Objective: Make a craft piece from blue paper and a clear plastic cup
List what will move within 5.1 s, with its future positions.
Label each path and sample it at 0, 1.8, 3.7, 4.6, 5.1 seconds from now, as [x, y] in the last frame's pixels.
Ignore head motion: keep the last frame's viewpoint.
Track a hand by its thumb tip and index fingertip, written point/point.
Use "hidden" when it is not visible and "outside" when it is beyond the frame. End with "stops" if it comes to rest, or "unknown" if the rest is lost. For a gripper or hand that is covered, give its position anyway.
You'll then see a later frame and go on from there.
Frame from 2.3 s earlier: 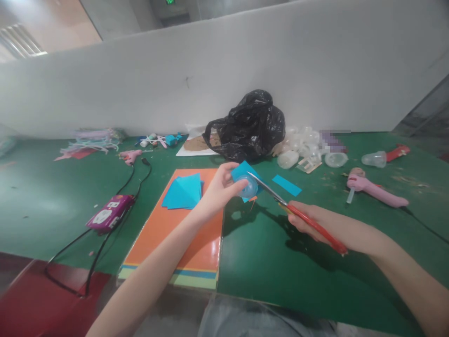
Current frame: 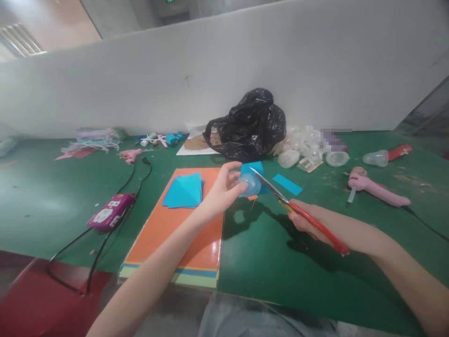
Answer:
blue paper piece for circle cutout: [253, 171] [259, 172] [263, 180] [253, 203] [258, 199]
left hand: [257, 182]/[246, 166] [260, 183]/[249, 167] [259, 191]/[251, 168] [261, 199]/[257, 175] [259, 196]/[255, 173]

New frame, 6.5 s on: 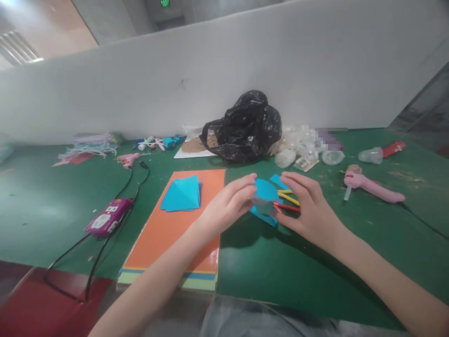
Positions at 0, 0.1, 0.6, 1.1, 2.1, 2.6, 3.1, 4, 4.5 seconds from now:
small clear plastic cup: [264, 198] [266, 200] [268, 206] stops
left hand: [257, 201]/[263, 187] [258, 205]/[266, 192] [271, 215]/[274, 200] [268, 216]/[274, 202] [268, 215]/[271, 199] [269, 216]/[270, 198] [270, 215]/[272, 202] [273, 224]/[267, 207] [271, 220]/[266, 205]
right hand: [280, 206]/[283, 177] [276, 211]/[281, 185] [274, 213]/[271, 204] [275, 215]/[266, 203] [276, 214]/[268, 204] [276, 215]/[267, 202] [276, 217]/[270, 208] [280, 218]/[274, 219] [280, 216]/[271, 213]

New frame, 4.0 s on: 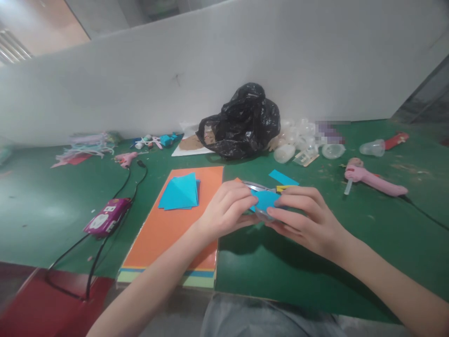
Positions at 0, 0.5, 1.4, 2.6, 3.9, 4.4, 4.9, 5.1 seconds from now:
red and yellow handled scissors: [274, 190] [274, 190] [273, 192] [272, 193] [288, 179] [293, 174] [297, 169] [297, 170]
small clear plastic cup: [264, 207] [264, 205] [234, 173] stops
blue paper piece for circle cutout: [252, 206] [252, 206] [252, 206] [262, 208] [261, 201] [262, 203] stops
left hand: [271, 222]/[264, 204] [269, 217]/[264, 202] [239, 176]/[235, 168] [261, 205]/[258, 196] [246, 196]/[262, 186] [265, 205]/[262, 187] [277, 219]/[263, 190] [272, 216]/[268, 197]
right hand: [278, 215]/[271, 216] [278, 213]/[268, 210] [282, 199]/[282, 192] [284, 202]/[293, 200] [296, 189]/[307, 183] [301, 185]/[313, 181] [306, 181]/[319, 174] [306, 182]/[319, 174]

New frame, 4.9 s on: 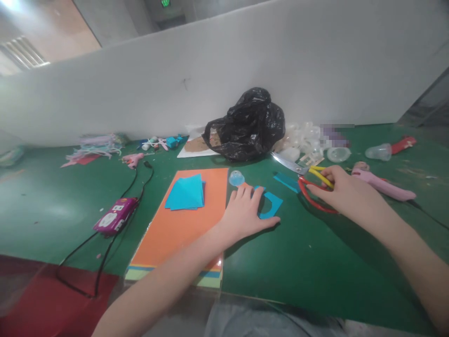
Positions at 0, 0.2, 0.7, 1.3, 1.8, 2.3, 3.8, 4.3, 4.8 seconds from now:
red and yellow handled scissors: [302, 171] [302, 172] [309, 168] [312, 166] [313, 166] [318, 165] hidden [283, 190] [284, 193]
blue paper piece for circle cutout: [269, 203] [271, 203] [267, 187] [270, 200] [271, 208] [274, 207] hidden [300, 178] [300, 178]
blue paper strip: [287, 183] [287, 183] [287, 183] [287, 183] [287, 183] [287, 183] hidden [325, 192] [325, 192]
orange paper strip: hidden [251, 187] [261, 212] stops
left hand: [283, 221]/[268, 192] [277, 217]/[273, 199] [251, 198]/[269, 187] [275, 211]/[268, 209] [255, 205]/[268, 209] [270, 208]/[268, 211] [234, 189]/[234, 177] [205, 195]/[202, 189] [185, 191]/[190, 182]
right hand: [312, 184]/[325, 177] [312, 184]/[325, 177] [317, 180]/[332, 173] [321, 179]/[337, 171] [320, 179]/[336, 171] [326, 177]/[340, 171] unknown

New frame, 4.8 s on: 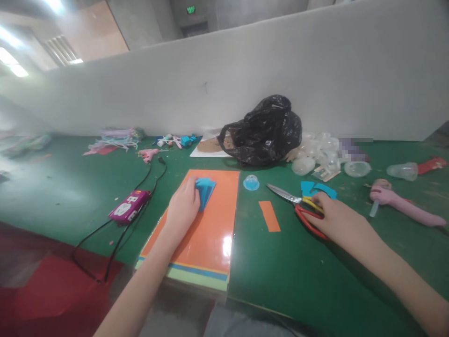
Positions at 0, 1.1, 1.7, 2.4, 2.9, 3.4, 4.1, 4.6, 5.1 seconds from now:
red and yellow handled scissors: [297, 201] [322, 221] stops
creased blue paper square: [202, 193] [298, 202] [299, 195] [303, 198] [300, 202] [298, 209] [297, 198] [302, 200] [302, 200]
left hand: [196, 189]/[202, 180] [289, 216]/[308, 210] [291, 214]/[301, 211] [292, 213]/[303, 206] [294, 206]/[292, 197] [293, 201]/[290, 205] [299, 198]/[291, 204] [291, 196]/[286, 207] [291, 199]/[288, 209]
right hand: [305, 209]/[315, 209] [299, 213]/[290, 186] [296, 212]/[302, 178] [298, 209]/[298, 183] [301, 204]/[297, 185] unknown

